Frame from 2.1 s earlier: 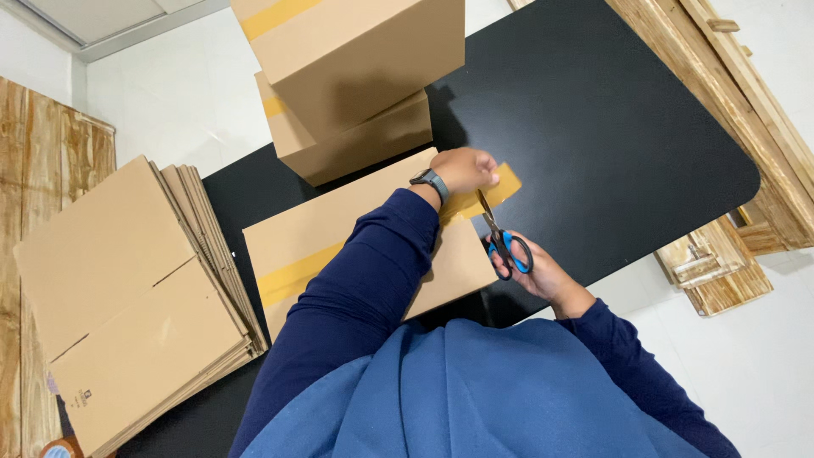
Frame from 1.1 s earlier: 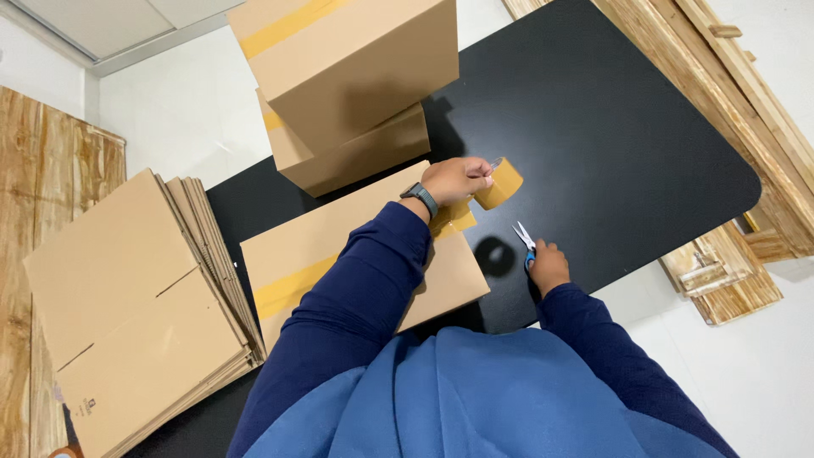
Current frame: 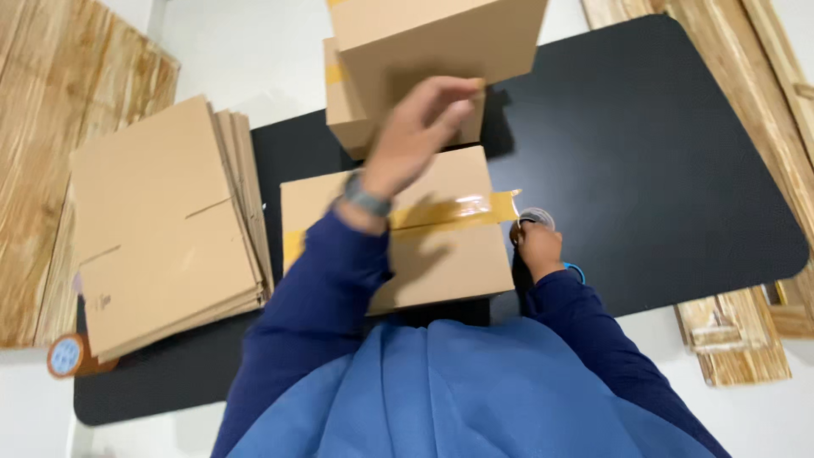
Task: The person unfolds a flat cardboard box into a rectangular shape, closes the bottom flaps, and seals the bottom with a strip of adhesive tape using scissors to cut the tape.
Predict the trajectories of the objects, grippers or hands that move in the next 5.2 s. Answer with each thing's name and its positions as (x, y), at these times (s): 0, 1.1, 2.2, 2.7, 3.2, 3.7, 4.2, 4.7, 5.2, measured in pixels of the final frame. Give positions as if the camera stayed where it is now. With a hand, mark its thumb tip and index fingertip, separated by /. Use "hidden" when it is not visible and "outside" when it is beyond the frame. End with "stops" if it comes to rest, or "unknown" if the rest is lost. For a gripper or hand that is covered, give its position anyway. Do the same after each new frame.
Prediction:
left hand: (467, 104)/(476, 88) (356, 250)/(324, 225) (361, 252)/(326, 223) (337, 250)/(292, 223) (364, 246)/(350, 218) (352, 266)/(288, 228) (305, 256)/(296, 233) (296, 213)/(317, 212) (211, 299)/(263, 274)
right hand: (521, 234)/(524, 232) (523, 183)/(524, 192) (523, 199)/(517, 210) (532, 196)/(546, 168) (425, 234)/(430, 205) (469, 220)/(478, 210) (477, 231)/(487, 196) (499, 166)/(485, 177) (576, 209)/(528, 194)

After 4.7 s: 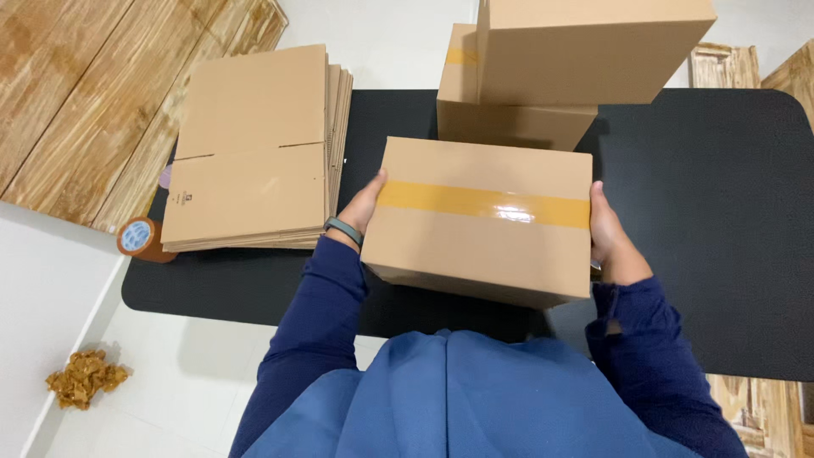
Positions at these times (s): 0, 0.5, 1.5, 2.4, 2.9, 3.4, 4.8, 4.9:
left hand: (390, 170)/(403, 178) (309, 215)/(353, 212) (356, 229)/(366, 213) (413, 267)/(412, 237) (411, 242)/(360, 221) (411, 239)/(370, 221) (485, 237)/(473, 208) (485, 236)/(473, 208)
right hand: (594, 183)/(571, 193) (686, 231)/(629, 211) (621, 233)/(613, 216) (616, 263)/(550, 241) (545, 253)/(578, 231) (504, 178)/(515, 132) (596, 255)/(603, 239) (589, 293)/(602, 269)

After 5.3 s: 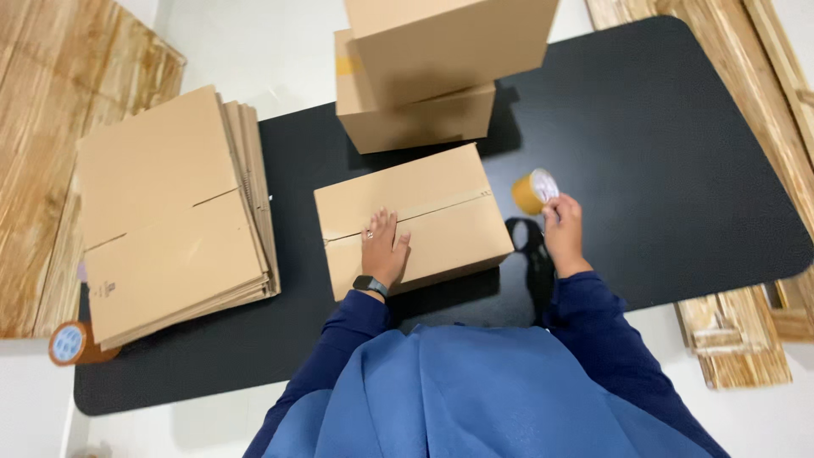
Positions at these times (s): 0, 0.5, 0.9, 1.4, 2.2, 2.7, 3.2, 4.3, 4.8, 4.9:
roll of yellow-brown tape: (534, 192) (396, 235) (386, 236) (372, 229) stops
left hand: (409, 233)/(395, 212) (340, 232)/(347, 194) (401, 240)/(391, 231) (400, 240)/(402, 229) (406, 242)/(404, 237) (407, 246)/(409, 242) (406, 247)/(409, 244) (401, 250)/(408, 242) (407, 243)/(408, 239) (405, 241)/(406, 235)
right hand: (545, 208)/(548, 208) (426, 224)/(424, 227) (415, 213)/(418, 203) (399, 235)/(398, 210) (405, 237)/(388, 220) (396, 242)/(392, 228) (394, 243)/(391, 231) (396, 232)/(386, 220) (393, 226)/(386, 227) (395, 227)/(389, 226)

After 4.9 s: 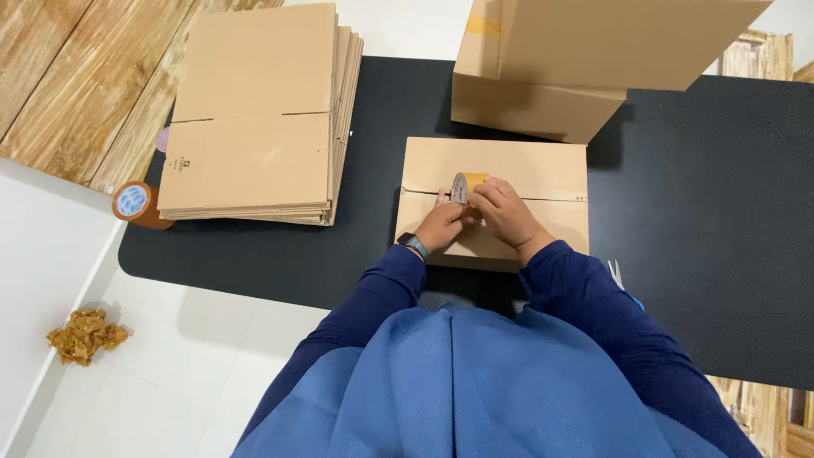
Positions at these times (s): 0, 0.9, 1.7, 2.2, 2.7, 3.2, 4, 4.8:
roll of yellow-brown tape: (469, 192) (471, 188) (466, 189) (456, 183) (453, 184) (448, 190) (418, 172) (425, 176)
left hand: (472, 220)/(474, 215) (464, 210)/(469, 195) (465, 212)/(460, 197) (454, 199)/(448, 188) (456, 204)/(444, 189) (423, 188)/(420, 190) (391, 178)/(394, 186) (391, 189)/(391, 196)
right hand: (475, 202)/(470, 199) (481, 214)/(473, 197) (476, 199)/(474, 197) (471, 199)/(469, 171) (461, 204)/(462, 192) (437, 208)/(441, 170) (433, 175)/(415, 146) (445, 178)/(414, 153)

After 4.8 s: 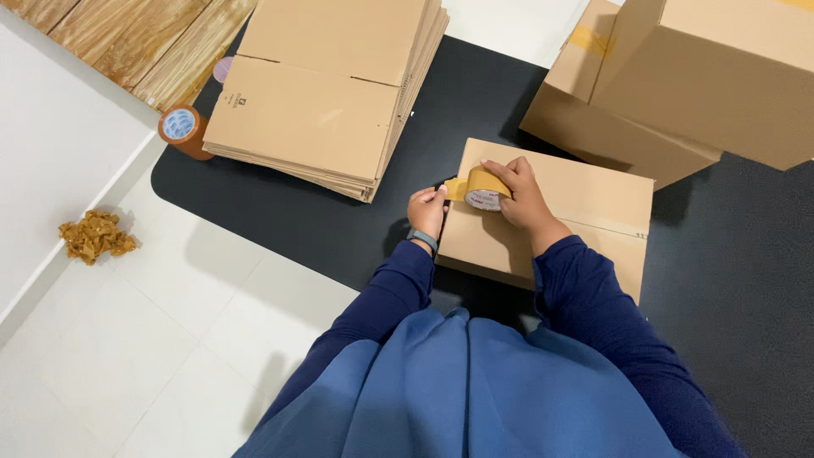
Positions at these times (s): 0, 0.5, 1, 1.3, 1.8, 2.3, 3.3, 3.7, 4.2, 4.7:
brown cardboard box: (547, 223) (547, 223) (547, 223) (547, 223) (547, 223) (547, 223) (547, 223) (546, 230) (560, 235) (599, 244)
roll of yellow-brown tape: (487, 188) (486, 188) (484, 191) (484, 191) (493, 192) (541, 208) (548, 212) (603, 222) (673, 238) (654, 243)
left hand: (443, 187)/(439, 194) (450, 188)/(430, 183) (458, 197)/(461, 176) (453, 192)/(443, 168) (490, 237)/(455, 193) (484, 233)/(455, 194) (497, 229)/(467, 170) (496, 228)/(473, 174) stops
right hand: (506, 195)/(483, 162) (503, 195)/(481, 163) (499, 194)/(474, 167) (501, 195)/(478, 164) (504, 201)/(496, 167) (558, 215)/(542, 168) (568, 220)/(570, 195) (627, 233)/(623, 195) (691, 233)/(673, 210) (658, 238)/(643, 225)

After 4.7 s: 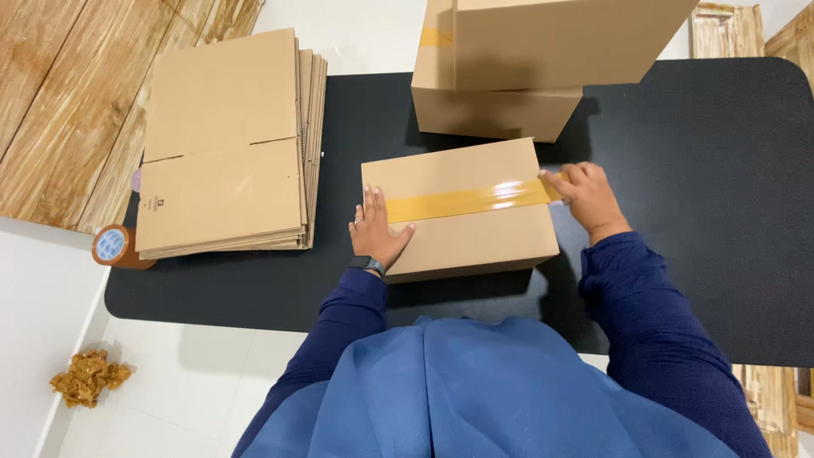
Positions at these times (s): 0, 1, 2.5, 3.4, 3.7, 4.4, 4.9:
roll of yellow-brown tape: (560, 187) (529, 219) (543, 222) (558, 212) (553, 213) (555, 201) (558, 194)
blue-handled scissors: (600, 280) (600, 280) (599, 296) (558, 257) (548, 242) (577, 282) (589, 277)
left hand: (413, 229)/(378, 190) (524, 228)/(507, 192) (545, 215)/(546, 211) (559, 206)/(558, 203) (555, 207)/(555, 205) (557, 199)/(553, 194) (559, 192)/(555, 187)
right hand: (561, 181)/(543, 175) (542, 221)/(532, 197) (596, 314)/(621, 301) (559, 265)/(551, 269) (545, 250)/(538, 250) (578, 298)/(584, 294) (516, 207)/(513, 214)

